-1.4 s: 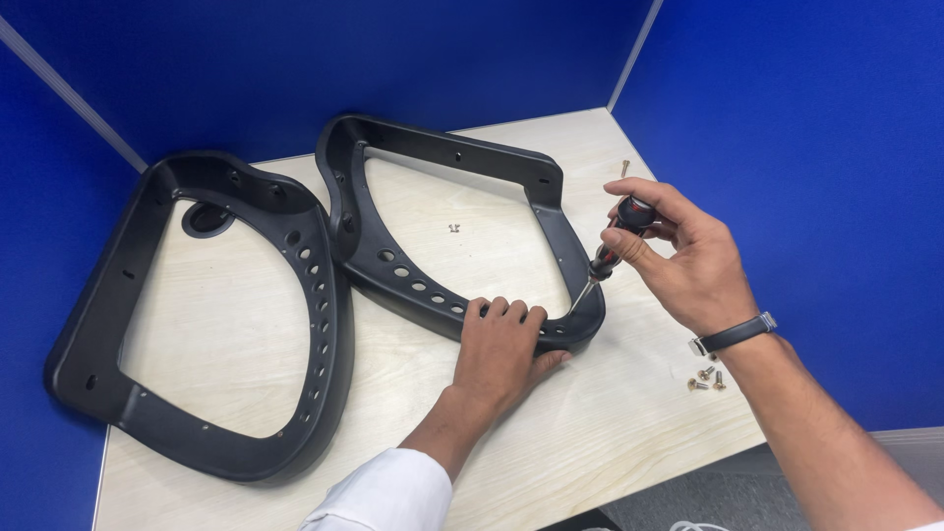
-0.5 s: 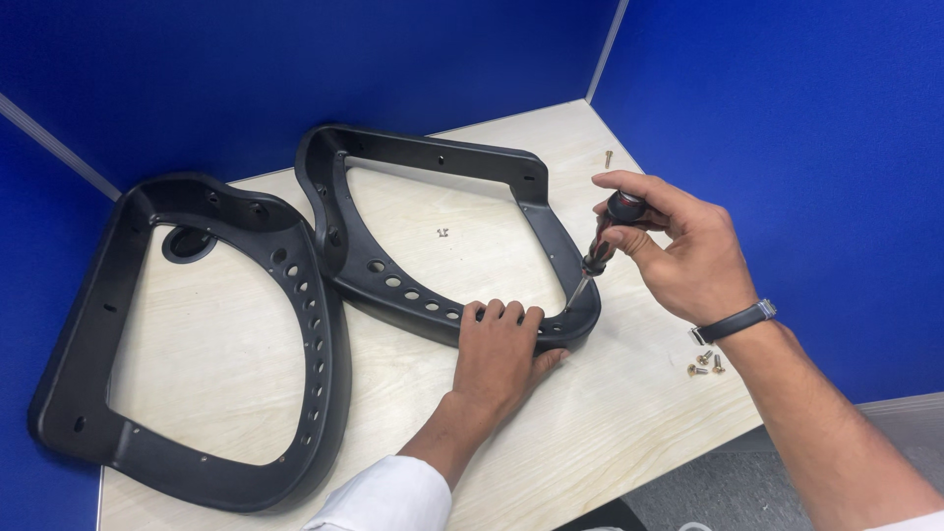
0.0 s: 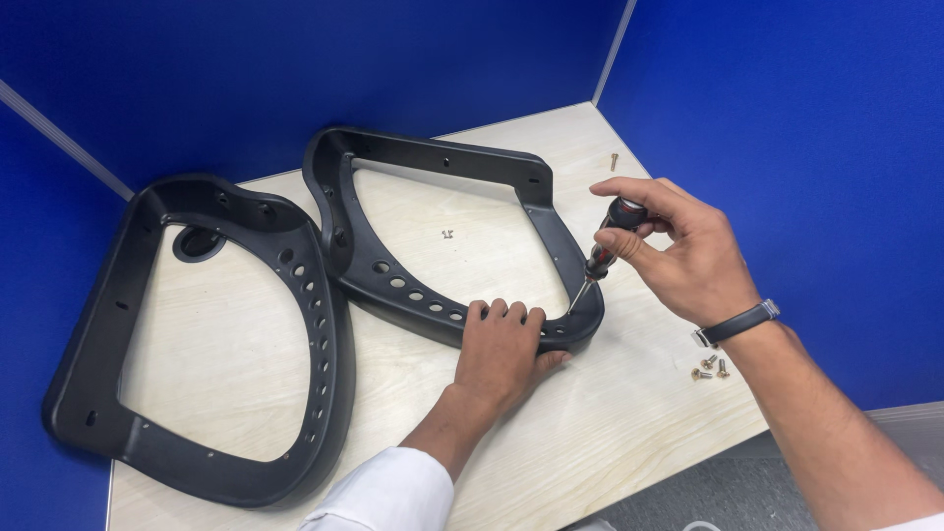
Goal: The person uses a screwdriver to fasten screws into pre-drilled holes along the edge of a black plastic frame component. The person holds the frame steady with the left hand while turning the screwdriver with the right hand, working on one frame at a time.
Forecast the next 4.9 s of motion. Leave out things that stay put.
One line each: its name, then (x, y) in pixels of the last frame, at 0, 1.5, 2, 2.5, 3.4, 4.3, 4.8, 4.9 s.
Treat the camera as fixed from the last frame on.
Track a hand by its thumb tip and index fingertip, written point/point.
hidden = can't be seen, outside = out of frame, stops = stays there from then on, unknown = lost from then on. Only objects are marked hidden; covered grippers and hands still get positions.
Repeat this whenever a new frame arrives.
right hand: (596, 241)/(596, 195) (608, 244)/(603, 200) (600, 243)/(600, 196) (616, 237)/(597, 188) (602, 232)/(600, 193) (590, 247)/(585, 195) (600, 235)/(599, 189) (597, 237)/(595, 194)

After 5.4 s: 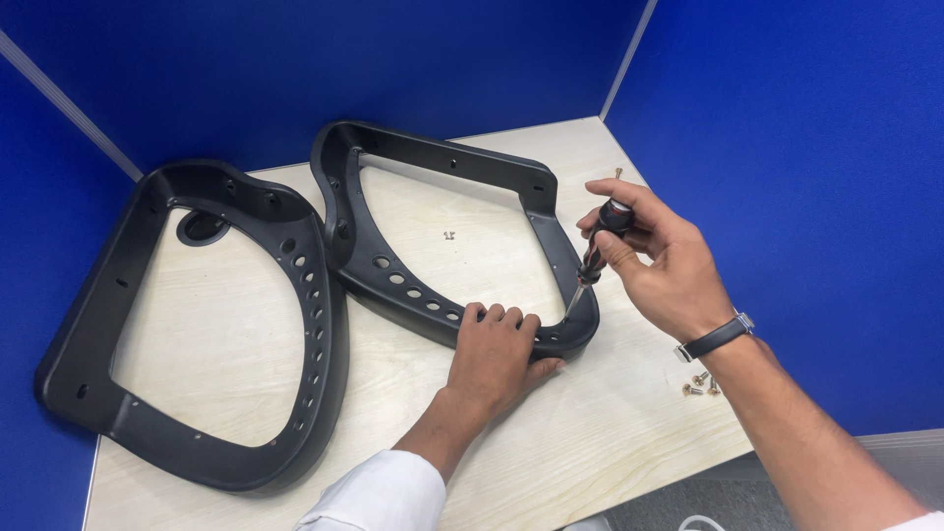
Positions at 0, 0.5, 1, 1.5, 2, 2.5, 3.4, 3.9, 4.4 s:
right hand: (594, 240)/(588, 190) (603, 240)/(588, 190) (590, 248)/(587, 194) (595, 248)/(596, 197) (617, 240)/(602, 187) (600, 245)/(599, 191) (616, 244)/(596, 194) (601, 246)/(593, 193) (587, 249)/(590, 201)

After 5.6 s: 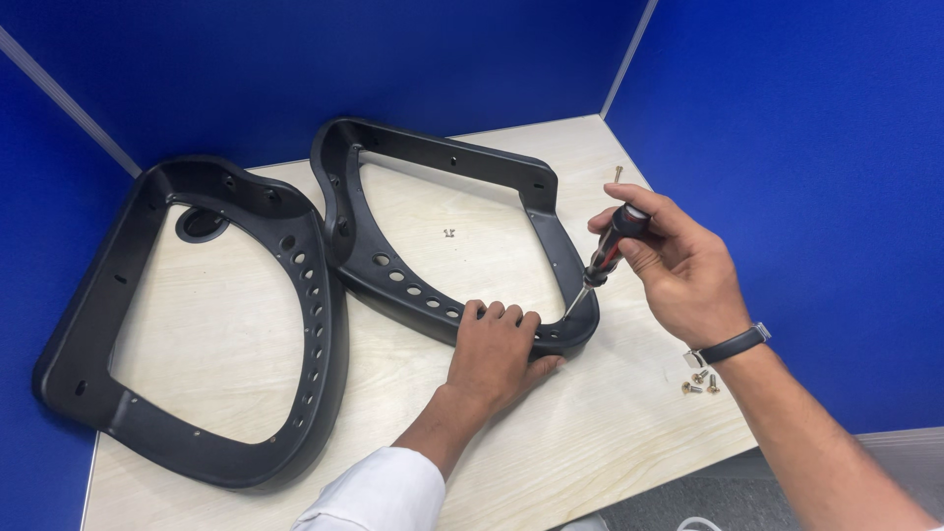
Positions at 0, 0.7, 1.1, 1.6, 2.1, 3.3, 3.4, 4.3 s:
right hand: (619, 245)/(607, 194) (606, 244)/(602, 207) (591, 250)/(587, 209) (593, 251)/(598, 202) (598, 247)/(599, 193) (613, 246)/(605, 193) (598, 246)/(603, 199) (606, 241)/(613, 198)

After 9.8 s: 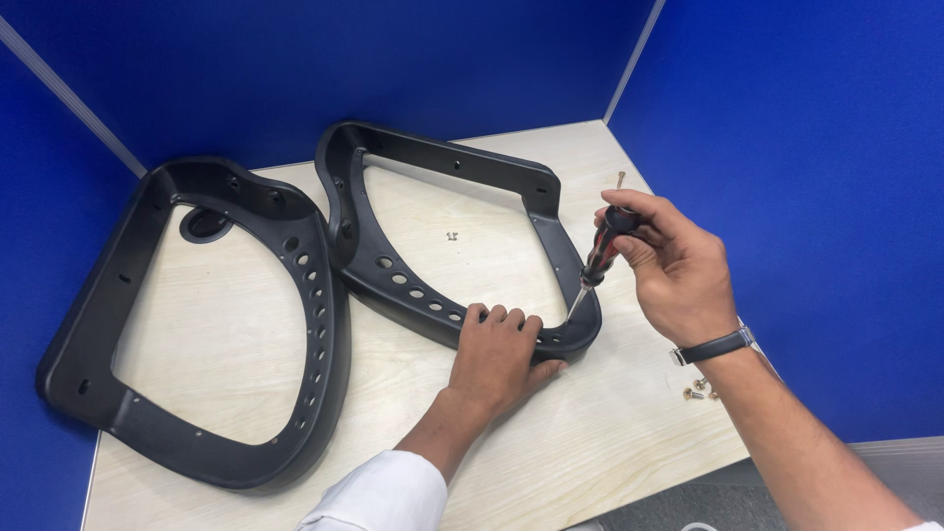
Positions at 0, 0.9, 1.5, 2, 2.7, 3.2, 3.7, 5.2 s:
right hand: (613, 241)/(607, 199) (591, 242)/(598, 199) (586, 255)/(593, 206) (604, 244)/(604, 188) (605, 244)/(608, 192) (612, 240)/(613, 188) (598, 244)/(605, 194) (612, 242)/(616, 188)

